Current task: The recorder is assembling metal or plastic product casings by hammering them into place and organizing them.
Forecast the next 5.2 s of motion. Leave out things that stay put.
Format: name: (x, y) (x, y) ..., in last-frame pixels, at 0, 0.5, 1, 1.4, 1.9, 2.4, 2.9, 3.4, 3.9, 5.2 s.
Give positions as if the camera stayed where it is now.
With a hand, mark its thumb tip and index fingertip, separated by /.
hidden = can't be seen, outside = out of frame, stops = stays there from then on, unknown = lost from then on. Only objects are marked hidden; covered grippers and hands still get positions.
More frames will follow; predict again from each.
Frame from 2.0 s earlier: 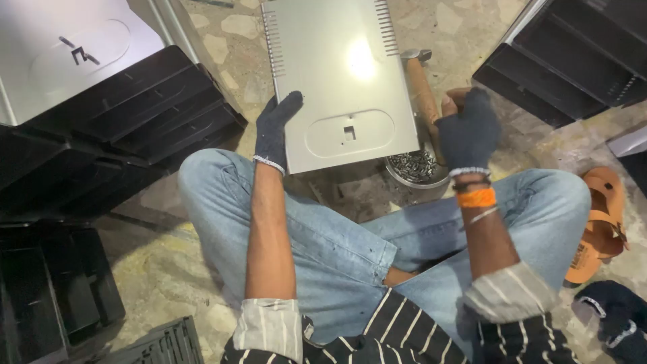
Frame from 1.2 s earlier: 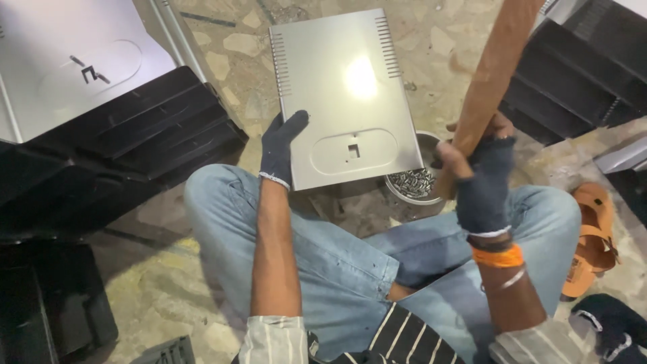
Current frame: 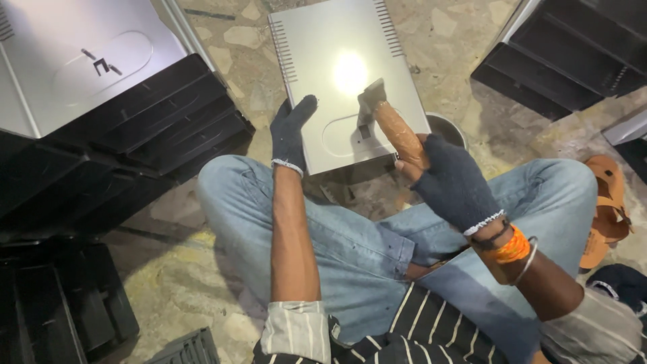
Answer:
wooden-handled hammer: (406, 142) (411, 142) (411, 140) (417, 142) (425, 124) (430, 122) (419, 134) (497, 77) (432, 102) (533, 83)
right hand: (398, 166)/(413, 145) (403, 167)/(421, 143) (404, 165)/(421, 138) (409, 167)/(427, 142) (410, 156)/(425, 118) (412, 152)/(429, 124) (405, 161)/(421, 134) (460, 127)/(497, 87) (429, 139)/(455, 116) (475, 121)/(490, 106)

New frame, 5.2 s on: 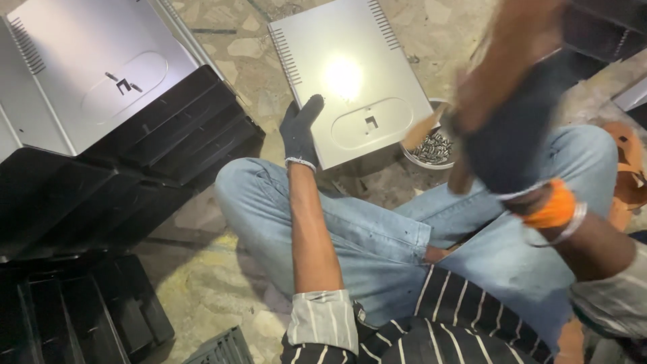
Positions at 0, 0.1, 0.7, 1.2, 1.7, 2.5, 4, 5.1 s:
wooden-handled hammer: (511, 56) (421, 120) (424, 121) (446, 65) (433, 83) hidden (432, 81) (432, 81)
silver vented metal casing: (350, 78) (351, 77) (353, 79) (354, 83) (366, 78) (332, 19) (107, 70) (107, 70)
left hand: (318, 98)/(315, 91) (318, 98)/(317, 92) (319, 100)/(317, 94) (320, 105)/(319, 99) (324, 105)/(325, 98) (333, 125)/(309, 93) (326, 96)/(328, 94) (342, 104)/(343, 104)
right hand: (461, 99)/(473, 82) (424, 145)/(435, 127) (429, 143)/(441, 128) (434, 78)/(453, 57) (448, 91)/(448, 86) (418, 77)/(399, 74) (405, 107)/(405, 102) (433, 135)/(431, 133)

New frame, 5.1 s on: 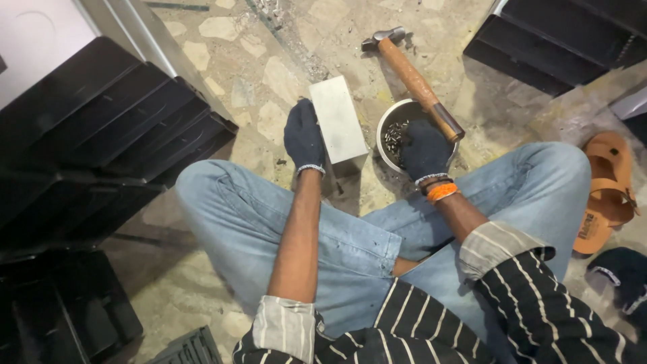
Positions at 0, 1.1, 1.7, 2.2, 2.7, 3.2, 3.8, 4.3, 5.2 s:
left hand: (304, 104)/(307, 103) (300, 108)/(300, 104) (301, 108)/(299, 104) (301, 109)/(299, 104) (302, 107)/(300, 103) (296, 102)/(292, 97) (289, 102)/(291, 95) (355, 77)/(355, 63) (573, 88)/(585, 85)
right hand: (406, 139)/(404, 136) (334, 153)/(338, 147) (343, 154)/(339, 139) (346, 129)/(347, 124) (345, 123)/(349, 121) (340, 121)/(339, 117) (341, 118)/(334, 92) (445, 113)/(443, 105) outside

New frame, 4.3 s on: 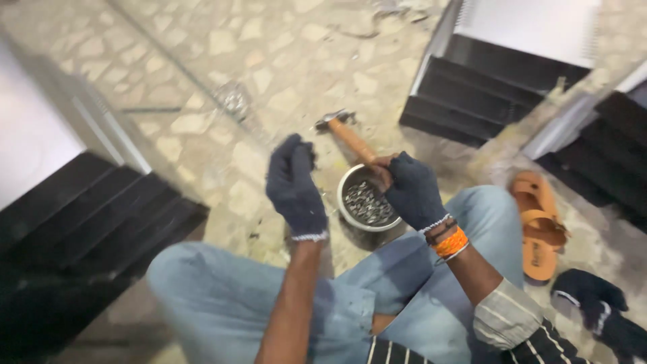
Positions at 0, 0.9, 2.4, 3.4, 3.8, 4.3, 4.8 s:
silver vented metal casing: (526, 22) (553, 22) (251, 132) (276, 160) stops
left hand: (299, 151)/(297, 141) (466, 140)/(475, 136) (196, 173)/(210, 155) (243, 181)/(239, 166) stops
right hand: (378, 169)/(376, 164) (518, 80)/(520, 81) (395, 160)/(376, 166) (347, 204)/(349, 173) (344, 203)/(347, 173) (346, 191)/(347, 170) (347, 191)/(347, 170)

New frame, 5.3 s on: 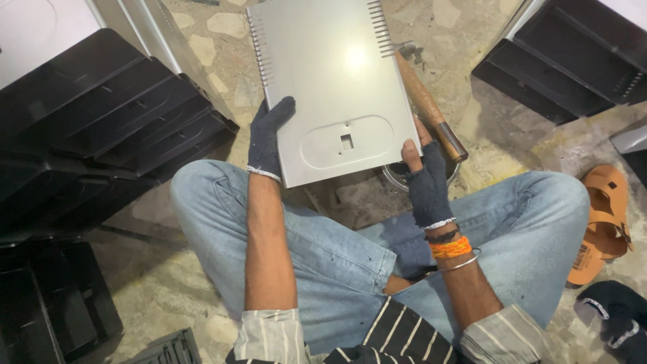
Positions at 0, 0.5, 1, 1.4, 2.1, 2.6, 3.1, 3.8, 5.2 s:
wooden-handled hammer: (424, 98) (428, 100) (427, 105) (450, 60) (392, 157) (377, 171) (586, 80) (523, 67) (422, 132)
left hand: (290, 102)/(291, 88) (294, 103)/(292, 89) (294, 103)/(294, 92) (292, 102)/(292, 90) (295, 101)/(295, 90) (299, 97)/(298, 86) stops
right hand: (409, 141)/(413, 117) (441, 120)/(415, 148) (430, 125)/(448, 109) (446, 107)/(454, 115) (384, 172)/(410, 159) (371, 186)/(399, 161) (423, 147)/(451, 128) (394, 184)/(407, 163) (407, 145)/(440, 138)

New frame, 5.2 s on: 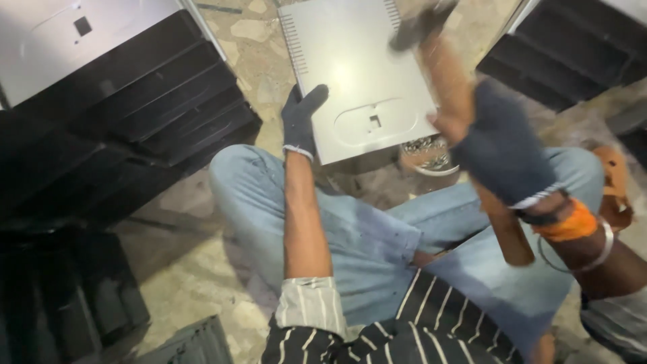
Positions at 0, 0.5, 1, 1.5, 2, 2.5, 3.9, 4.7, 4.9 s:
wooden-handled hammer: (455, 101) (438, 142) (458, 61) (447, 89) hidden hidden (454, 161) stops
silver vented metal casing: (356, 73) (362, 75) (367, 74) (369, 79) (405, 53) outside (39, 23) (58, 12) (59, 13)
left hand: (323, 90)/(320, 80) (330, 89)/(328, 80) (331, 90)/(328, 78) (331, 94)/(328, 84) (318, 66)/(327, 45) (340, 93)/(322, 71) outside outside outside
right hand: (434, 121)/(463, 115) (425, 150)/(439, 136) (450, 80)/(468, 55) (457, 93)/(448, 99) (503, 98)/(459, 92) (447, 3)/outside (197, 6)/outside (201, 17)/outside (198, 25)/outside

